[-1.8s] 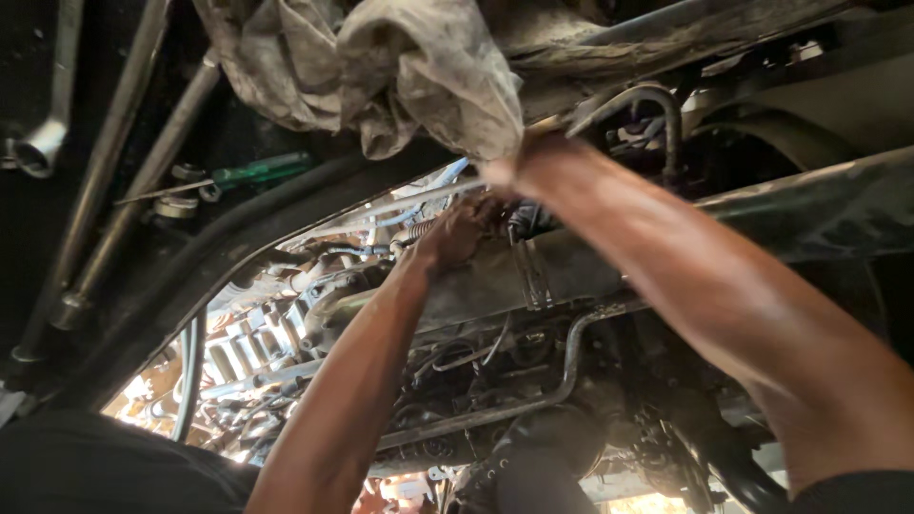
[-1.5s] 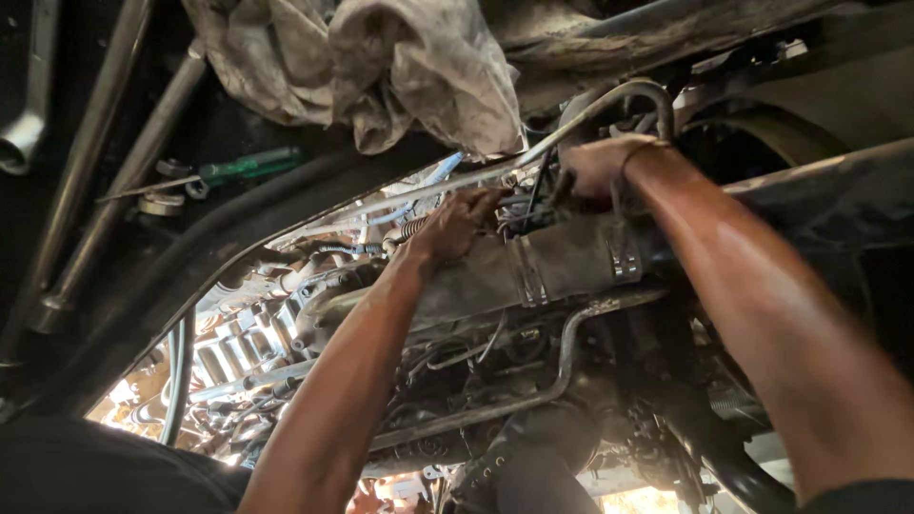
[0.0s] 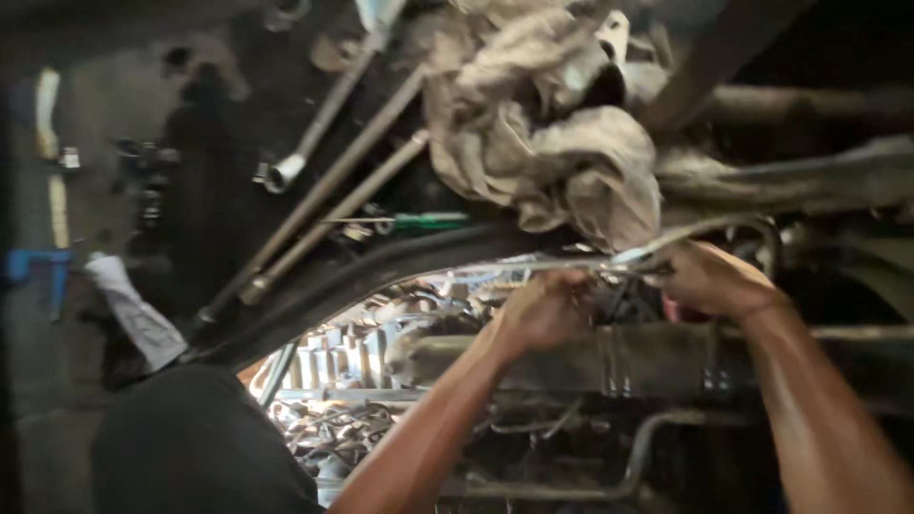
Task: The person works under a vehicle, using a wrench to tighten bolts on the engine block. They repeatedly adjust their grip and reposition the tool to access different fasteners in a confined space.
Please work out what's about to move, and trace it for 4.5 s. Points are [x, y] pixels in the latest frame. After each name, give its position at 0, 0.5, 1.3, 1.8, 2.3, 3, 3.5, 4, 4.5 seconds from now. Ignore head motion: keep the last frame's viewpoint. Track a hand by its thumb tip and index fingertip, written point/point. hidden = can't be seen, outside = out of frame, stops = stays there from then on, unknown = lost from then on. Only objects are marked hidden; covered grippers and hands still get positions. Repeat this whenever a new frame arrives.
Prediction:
left hand: [599, 304]/[602, 290] [410, 215]/[414, 177] [423, 277]/[425, 265] [426, 273]/[427, 263] [436, 268]/[434, 251] [429, 268]/[424, 251] [445, 282]/[438, 254] [442, 291]/[438, 264] [423, 292]/[419, 287]
right hand: [646, 278]/[657, 294] [623, 263]/[622, 264] [628, 269]/[623, 270] [651, 273]/[650, 285] [647, 268]/[647, 257] [677, 270]/[677, 269] [642, 262]/[647, 263] [645, 261]/[646, 264] [630, 260]/[630, 250]

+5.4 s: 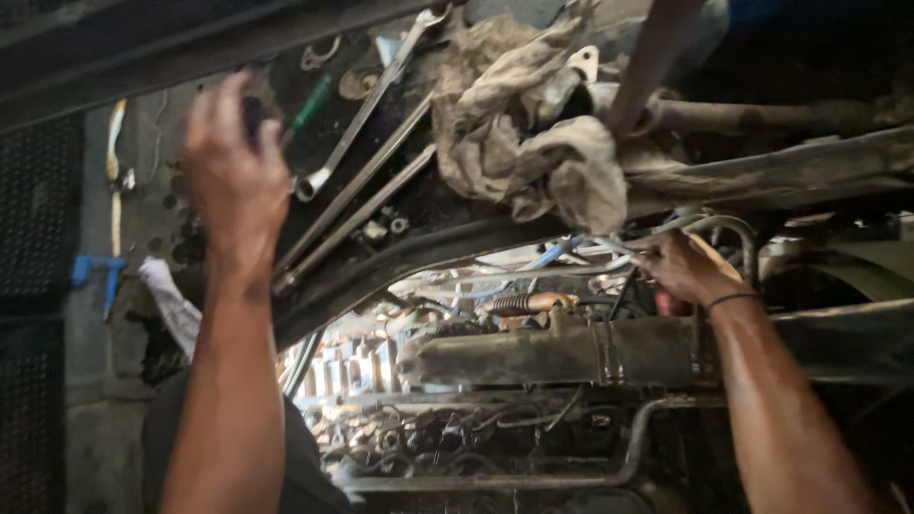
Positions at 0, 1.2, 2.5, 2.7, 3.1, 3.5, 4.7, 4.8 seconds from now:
long-handled socket wrench: [628, 257] [625, 311] [623, 322] [601, 295] [612, 308] [621, 320] [624, 293] [634, 306]
left hand: [276, 115]/[263, 81] [596, 291]/[591, 300] [587, 285]/[593, 308] [582, 280]/[589, 307] [580, 276]/[590, 303] [585, 286]/[593, 301] [588, 287]/[607, 286] [588, 283]/[608, 301]
right hand: [635, 259]/[638, 254] [669, 320]/[661, 319] [665, 322]/[656, 320] [632, 295]/[622, 291] [665, 300]/[652, 302] [664, 328]/[650, 322] [639, 268]/[640, 269] [665, 300]/[668, 308]

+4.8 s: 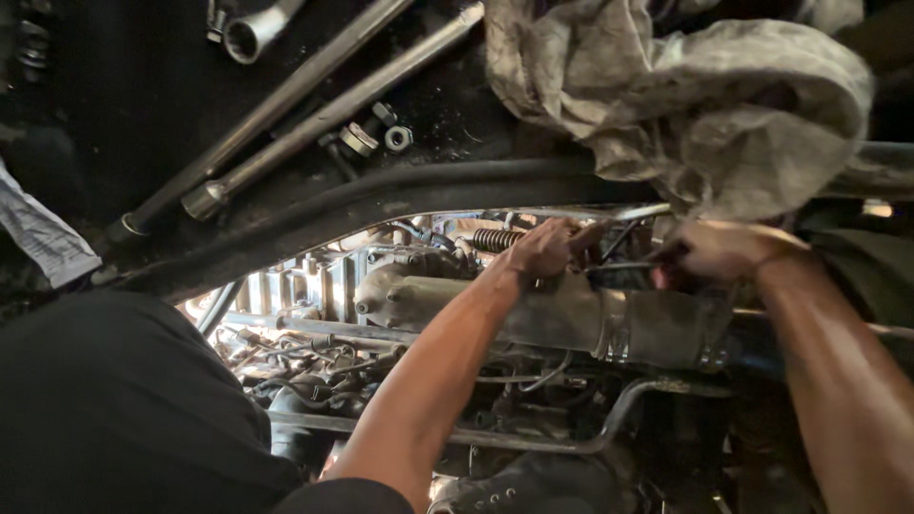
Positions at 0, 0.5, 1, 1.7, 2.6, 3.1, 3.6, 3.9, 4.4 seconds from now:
long-handled socket wrench: [626, 266] [606, 231] [626, 268] [623, 263] [620, 267] [615, 260] [617, 262] [615, 272] [623, 262]
left hand: [583, 231]/[599, 255] [581, 241]/[614, 218] [572, 235]/[619, 215] [559, 241]/[601, 224] [591, 231]/[584, 258] [582, 235]/[602, 229] [594, 225]/[585, 255] [591, 228]/[587, 250] [607, 237]/[607, 234]
right hand: [661, 267]/[660, 274] [621, 198]/[620, 183] [677, 280]/[662, 277] [669, 273]/[658, 273] [658, 283]/[654, 284] [656, 258]/[655, 263] [666, 272]/[663, 280] [659, 279]/[639, 277] [668, 274]/[652, 273]

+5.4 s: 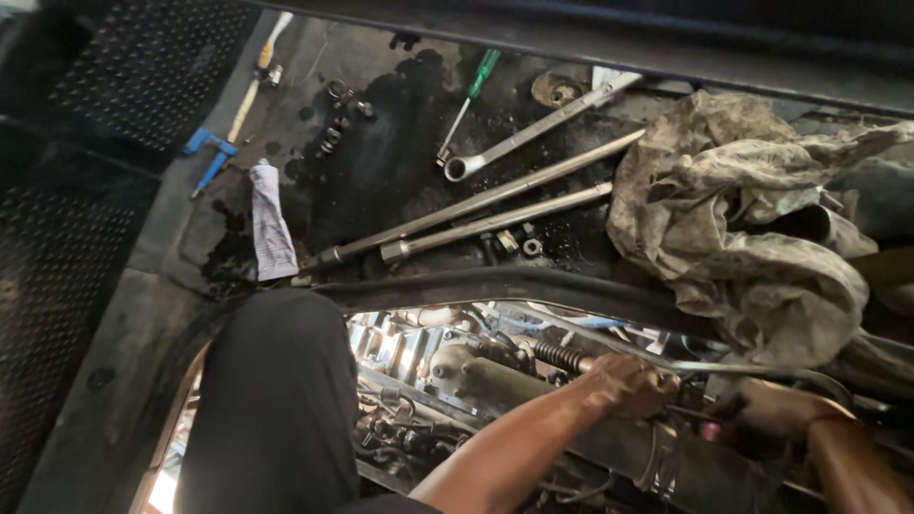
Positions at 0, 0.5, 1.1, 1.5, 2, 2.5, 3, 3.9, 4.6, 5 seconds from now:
long-handled socket wrench: [691, 414] [683, 417] [678, 389] [679, 409] [669, 406] [664, 425] [656, 394] [677, 416] [667, 422] [667, 425]
left hand: [675, 380]/[662, 377] [666, 404]/[685, 388] [642, 400]/[656, 388] [659, 386]/[659, 384] [626, 393]/[644, 383] [658, 390]/[634, 394] [644, 386]/[640, 387] [631, 394]/[632, 385] [659, 394]/[642, 398] [664, 393]/[644, 392]
right hand: [728, 437]/[722, 432] [711, 443]/[705, 433] [692, 395]/[695, 380] [735, 427]/[708, 419] [706, 439]/[704, 440] [693, 447]/[686, 438] [662, 378]/[668, 368] [717, 452]/[709, 440] [705, 442]/[704, 431] [693, 441]/[714, 448]

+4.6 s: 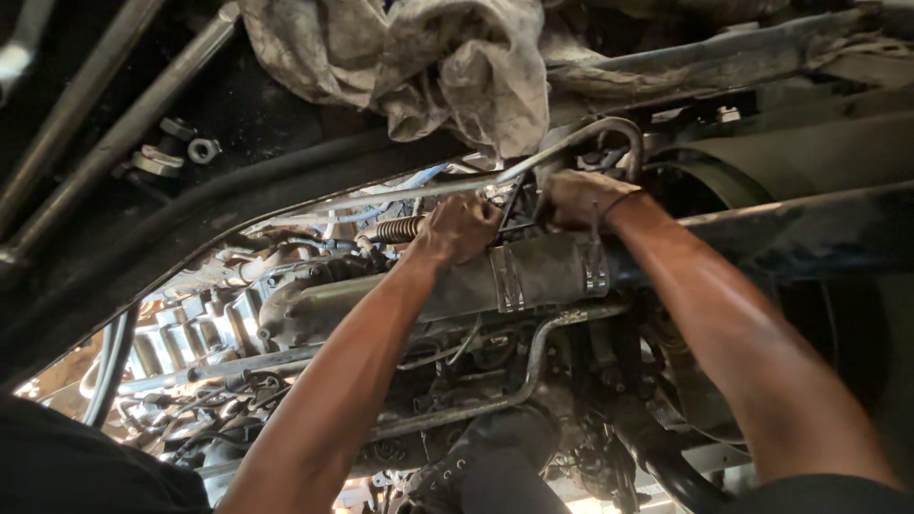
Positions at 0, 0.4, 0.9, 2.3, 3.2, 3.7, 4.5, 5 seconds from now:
long-handled socket wrench: [521, 226] [521, 229] hidden [526, 225] [520, 231] [531, 172] [492, 213] [459, 192]
left hand: [498, 208]/[490, 219] [502, 204]/[490, 212] [487, 219]/[486, 207] [488, 201]/[480, 213] [490, 200]/[483, 207] [448, 183]/[460, 194] [446, 213]/[445, 219] [452, 216]/[449, 225]
right hand: [559, 222]/[556, 214] [547, 229]/[567, 223] [459, 165]/[469, 163] [555, 225]/[563, 217] [561, 226]/[547, 227] [573, 183]/[569, 185] [545, 213]/[534, 218] [460, 160]/[454, 132]

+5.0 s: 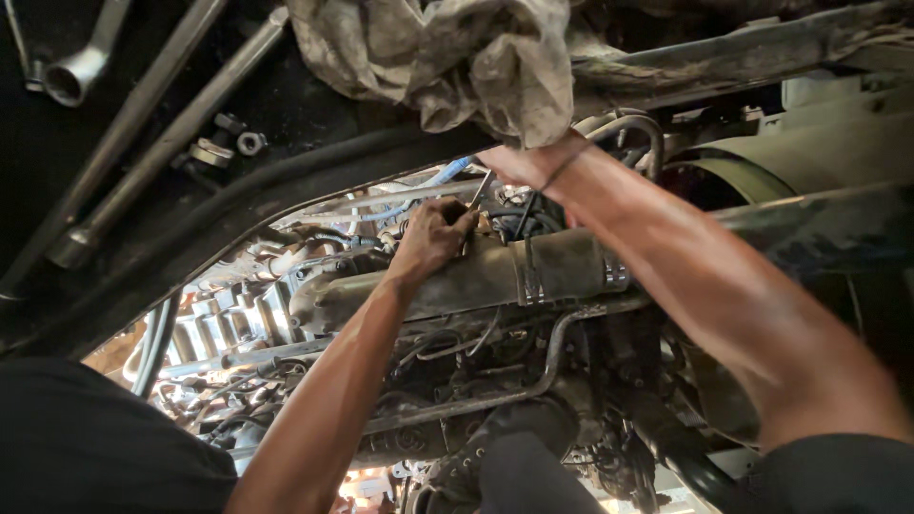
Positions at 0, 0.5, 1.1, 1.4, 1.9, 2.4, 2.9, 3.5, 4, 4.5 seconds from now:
long-handled socket wrench: [481, 188] [498, 180] [485, 184] [484, 193] [504, 185] [515, 191] [451, 194] [480, 192] [505, 191] [453, 189]
left hand: [473, 212]/[470, 221] [477, 213]/[473, 215] [474, 204]/[472, 214] [476, 212]/[470, 220] [478, 206]/[469, 224] [475, 211]/[473, 219] [457, 197]/[463, 206] [450, 201]/[456, 213] [473, 209]/[468, 225] [456, 197]/[458, 211]
right hand: [483, 157]/[477, 131] [522, 148]/[523, 150] [486, 145]/[479, 149] [492, 148]/[485, 157] [543, 147]/[532, 153] [556, 153]/[546, 157] [440, 149]/[446, 149] [378, 188]/[384, 176] [558, 152]/[539, 162] [440, 159]/[452, 173]

